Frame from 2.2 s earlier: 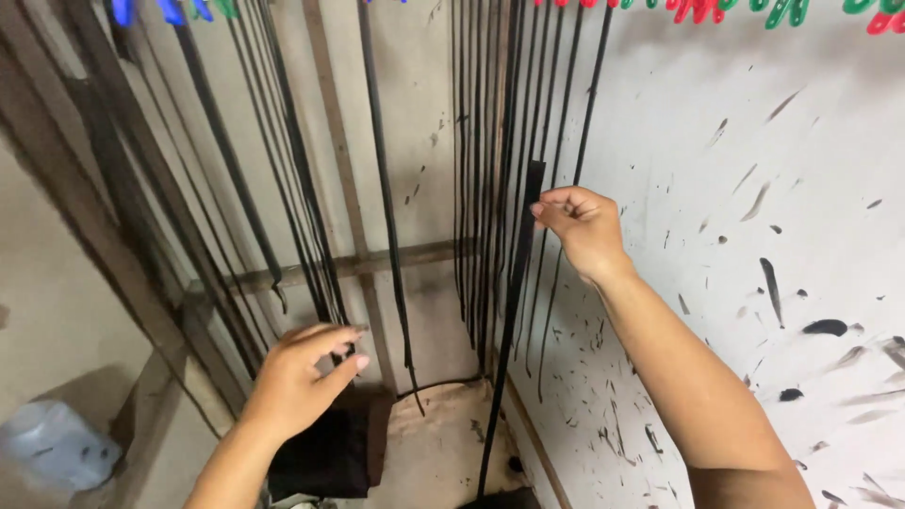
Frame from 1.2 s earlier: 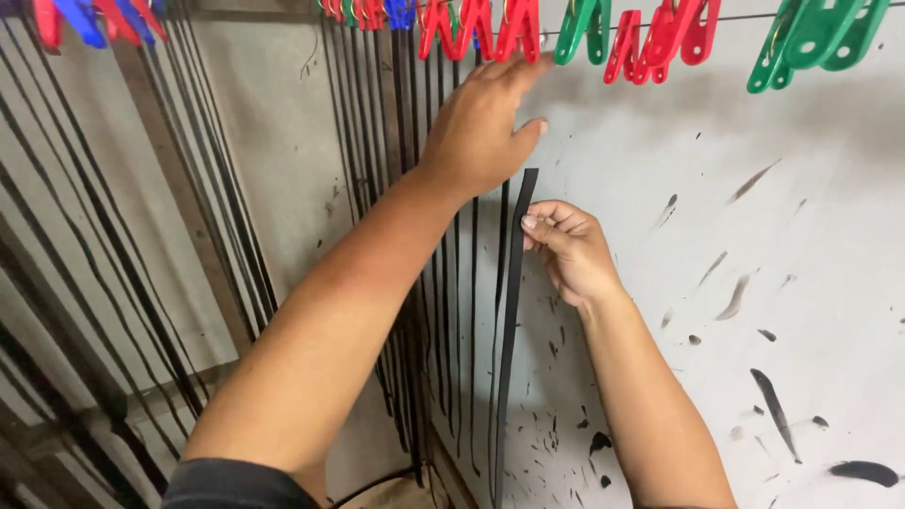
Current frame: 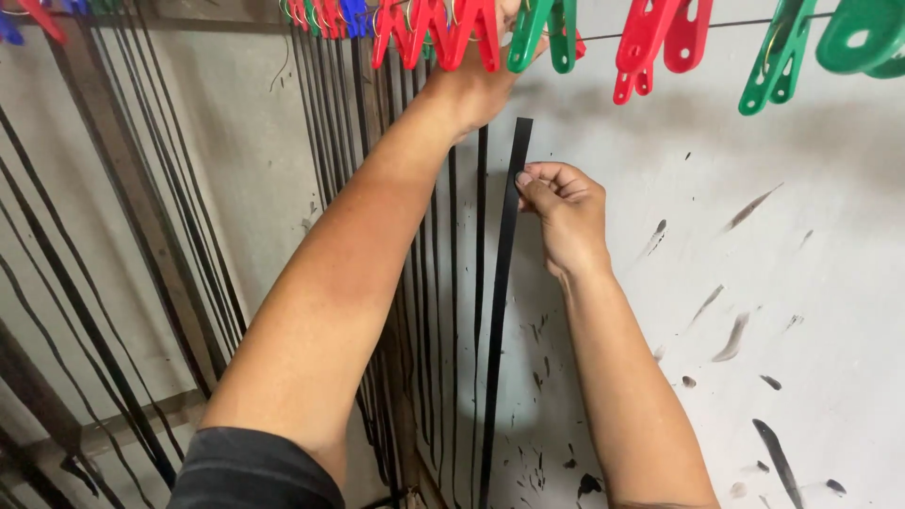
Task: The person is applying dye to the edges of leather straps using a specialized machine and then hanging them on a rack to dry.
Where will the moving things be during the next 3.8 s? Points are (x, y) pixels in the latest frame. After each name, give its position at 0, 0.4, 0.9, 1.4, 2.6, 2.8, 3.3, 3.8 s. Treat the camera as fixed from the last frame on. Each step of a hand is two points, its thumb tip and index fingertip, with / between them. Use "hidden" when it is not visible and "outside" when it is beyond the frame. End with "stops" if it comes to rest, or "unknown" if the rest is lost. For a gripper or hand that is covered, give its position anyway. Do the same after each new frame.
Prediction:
black leather strap: (498, 314) (501, 305) (514, 294) (515, 292) (518, 288) (519, 293) (519, 293) hidden
red plastic clothespin: (574, 44) (531, 57) (527, 59) (529, 65) (536, 39) hidden hidden hidden
left hand: (546, 37)/(531, 41) (507, 29)/(501, 43) (504, 43)/(494, 57) (522, 30)/(509, 56) (486, 92)/(482, 65) (479, 131)/(483, 82) (445, 409)/(439, 356) outside
right hand: (522, 175)/(522, 175) (529, 160)/(527, 160) (536, 139)/(536, 139) (537, 133)/(537, 129) (535, 135)/(535, 107) (533, 139)/(539, 111) (533, 197)/(553, 181) unknown

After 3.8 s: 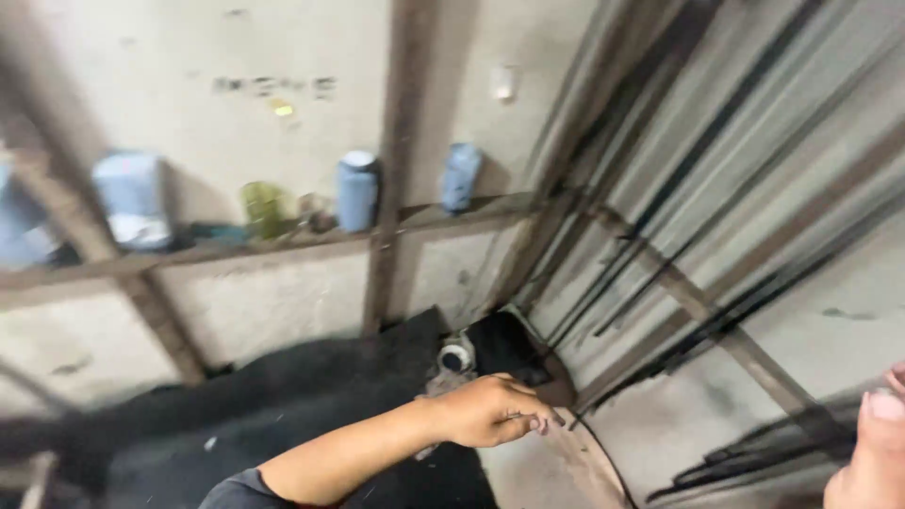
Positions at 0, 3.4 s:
left hand: (535, 420)/(557, 425) outside

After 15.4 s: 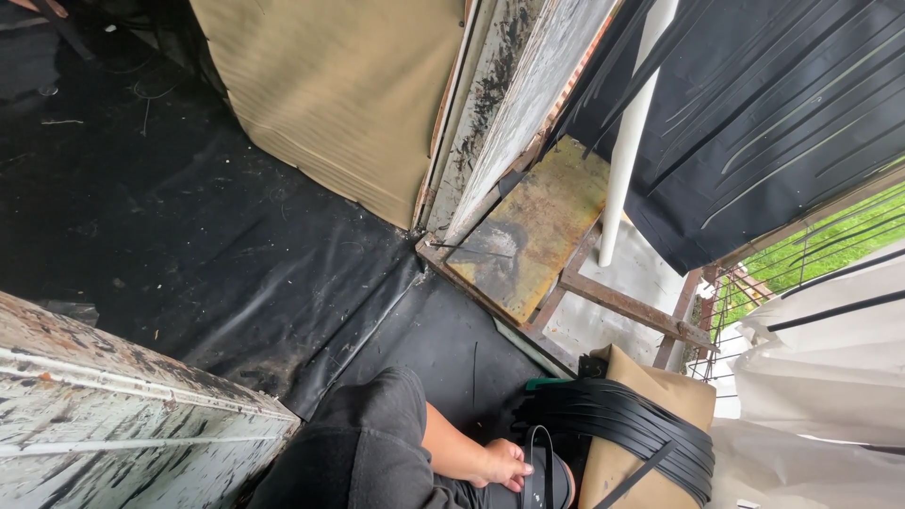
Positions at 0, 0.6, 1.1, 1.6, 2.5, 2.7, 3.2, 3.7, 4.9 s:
black leather strap: (546, 445) (516, 474) outside outside outside outside outside outside outside
left hand: (533, 468)/(526, 471) (518, 456)/(514, 455) outside outside outside outside outside outside outside

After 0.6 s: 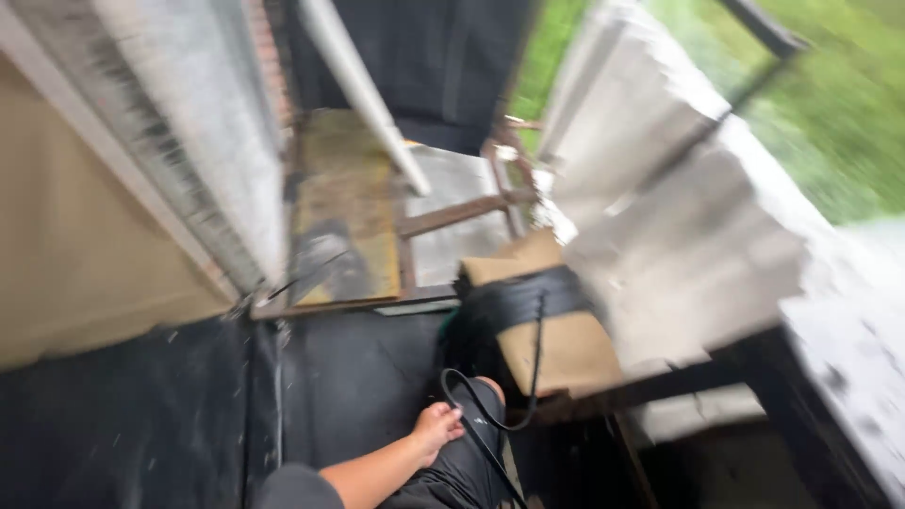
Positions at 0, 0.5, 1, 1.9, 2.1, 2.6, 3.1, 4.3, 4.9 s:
black leather strap: (470, 424) (588, 493) outside outside outside outside outside (691, 444) (685, 405)
left hand: (461, 410)/(458, 412) (575, 473)/(582, 442) outside outside outside outside (722, 461)/(731, 444) (676, 436)/(684, 424) (633, 316)/(643, 307)

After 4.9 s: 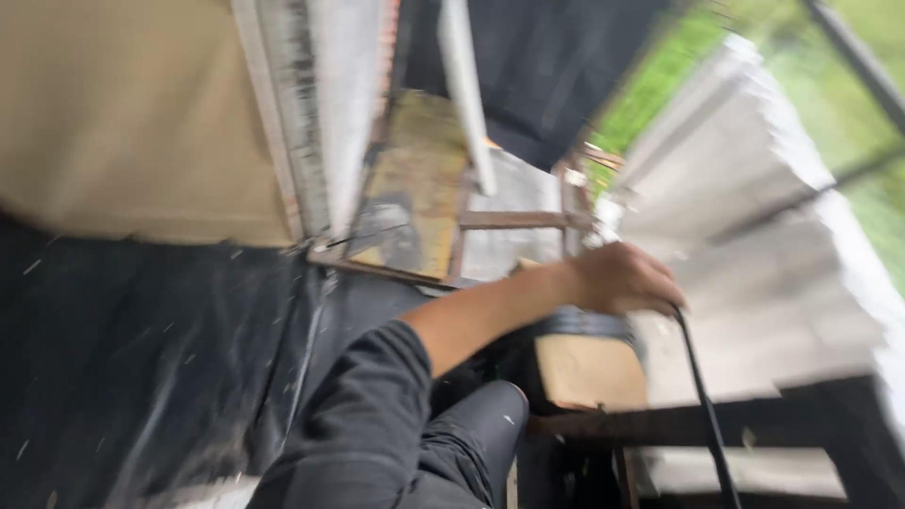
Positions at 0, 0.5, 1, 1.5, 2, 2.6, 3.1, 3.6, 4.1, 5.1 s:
black leather strap: (704, 403) (882, 494) outside outside outside outside outside outside outside outside
left hand: (675, 313)/(688, 308) (821, 209)/(833, 200) outside outside outside outside outside outside outside outside

